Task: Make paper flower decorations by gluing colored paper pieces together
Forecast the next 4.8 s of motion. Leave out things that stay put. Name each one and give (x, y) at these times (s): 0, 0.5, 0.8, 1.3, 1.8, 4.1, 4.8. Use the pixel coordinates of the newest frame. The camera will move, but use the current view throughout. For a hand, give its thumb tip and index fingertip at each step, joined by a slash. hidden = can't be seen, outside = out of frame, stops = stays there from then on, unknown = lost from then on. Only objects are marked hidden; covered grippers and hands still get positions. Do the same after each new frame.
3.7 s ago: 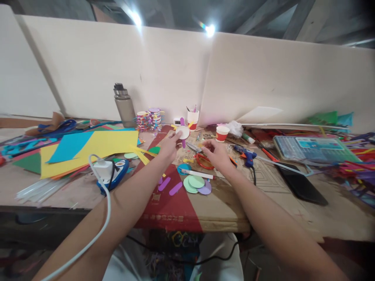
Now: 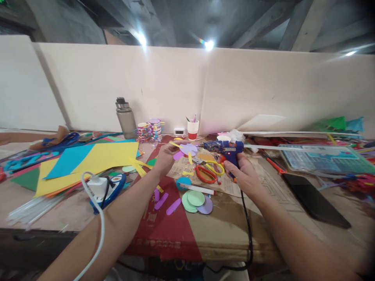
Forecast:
paper flower with purple and yellow petals: (187, 150) (186, 149) (185, 149) (185, 148) (185, 149) (177, 138) (176, 138)
blue hot glue gun: (230, 149) (230, 149) (229, 150) (227, 150) hidden (259, 159) (256, 169)
left hand: (187, 152)/(189, 142) (186, 151)/(188, 143) (188, 152)/(189, 142) (187, 151)/(188, 142) (187, 151)/(188, 142) (181, 142)/(175, 144) (179, 142)/(175, 143)

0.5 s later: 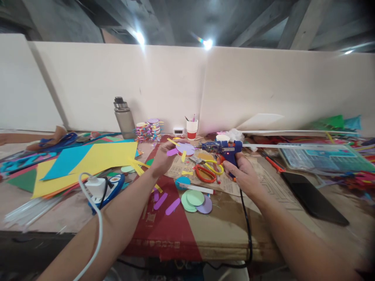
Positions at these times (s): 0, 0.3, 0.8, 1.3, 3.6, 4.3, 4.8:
paper flower with purple and yellow petals: (185, 148) (184, 148) (183, 148) (184, 148) (176, 138) (175, 138) (178, 139)
blue hot glue gun: (229, 148) (228, 149) (226, 149) hidden (258, 158) (256, 168) (256, 168)
left hand: (185, 151)/(187, 143) (187, 152)/(188, 142) (186, 151)/(187, 142) (186, 150)/(187, 142) (179, 142)/(174, 143) (178, 142)/(174, 142) (181, 144)/(177, 143)

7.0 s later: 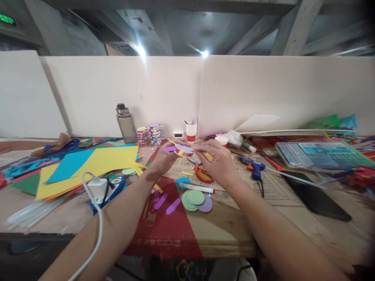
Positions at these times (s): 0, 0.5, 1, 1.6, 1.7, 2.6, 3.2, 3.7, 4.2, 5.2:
paper flower with purple and yellow petals: (184, 150) (186, 144) (190, 141) (191, 143) (191, 143) (191, 144) (192, 145) (187, 143) (182, 141) (184, 140)
small yellow paper strip: (207, 156) (202, 147) (203, 145) (204, 148) (205, 148) (202, 149) (203, 150) (198, 147) (192, 145) (193, 140)
left hand: (185, 153)/(184, 146) (187, 148)/(186, 147) (189, 147)/(185, 148) (192, 148)/(186, 150) (191, 148)/(187, 150) (191, 148)/(189, 149) (191, 149)/(190, 150) (186, 147)/(181, 149) (179, 146)/(178, 145) (182, 144)/(178, 142)
right hand: (198, 152)/(192, 151) (196, 153)/(195, 143) (198, 151)/(196, 146) (199, 150)/(197, 146) (199, 150)/(198, 145) (204, 148)/(205, 146) (204, 148)/(206, 144) (208, 145)/(213, 146) (200, 158)/(199, 161) (247, 167)/(261, 162)

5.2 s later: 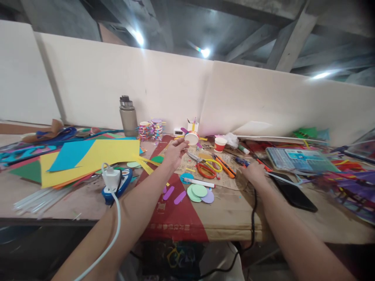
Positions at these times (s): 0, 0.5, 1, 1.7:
paper flower with purple and yellow petals: (192, 139) (190, 139) (188, 141) (187, 151)
blue hot glue gun: (245, 163) (250, 160) (240, 145) (229, 149)
right hand: (241, 167)/(253, 163) (249, 167)/(257, 163) (233, 156)/(235, 150) (223, 161)/(225, 161)

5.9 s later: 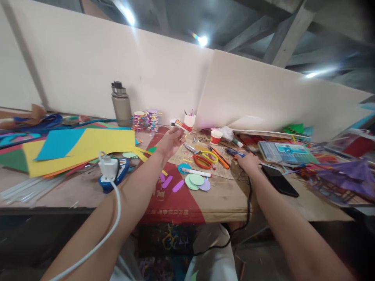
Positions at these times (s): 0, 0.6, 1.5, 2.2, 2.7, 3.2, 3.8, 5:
paper flower with purple and yellow petals: (181, 128) (180, 127) (183, 139) (187, 143) (189, 145) (188, 144) (186, 142) (201, 138)
small yellow paper strip: (187, 161) (194, 154) (206, 141) (210, 143) (209, 144) (215, 146) (214, 146) (214, 142)
left hand: (183, 131)/(181, 129) (181, 130)/(180, 129) (184, 135)/(184, 134) (192, 142)/(189, 137) (190, 143)/(189, 138) (189, 142)/(189, 138) (188, 142)/(189, 139) (199, 138)/(198, 143)
right hand: (237, 155)/(246, 155) (187, 161)/(188, 161) (203, 143)/(204, 145) (202, 142)/(201, 142) (203, 142)/(200, 142) (202, 143)/(199, 141) (200, 144)/(196, 145) (205, 140)/(205, 142)

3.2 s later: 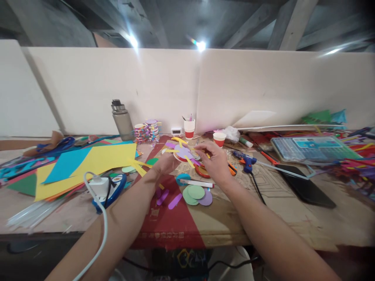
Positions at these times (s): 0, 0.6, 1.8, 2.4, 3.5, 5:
paper flower with purple and yellow petals: (183, 153) (181, 152) (199, 145) (198, 145) (194, 145) (196, 149)
left hand: (185, 151)/(185, 146) (184, 151)/(185, 147) (194, 145)/(196, 150) (196, 147)/(196, 152) (193, 147)/(192, 152) (195, 150)/(190, 157)
right hand: (197, 151)/(194, 149) (195, 153)/(190, 154) (202, 146)/(204, 148) (201, 147)/(204, 150) (206, 140)/(204, 147) (198, 151)/(199, 154)

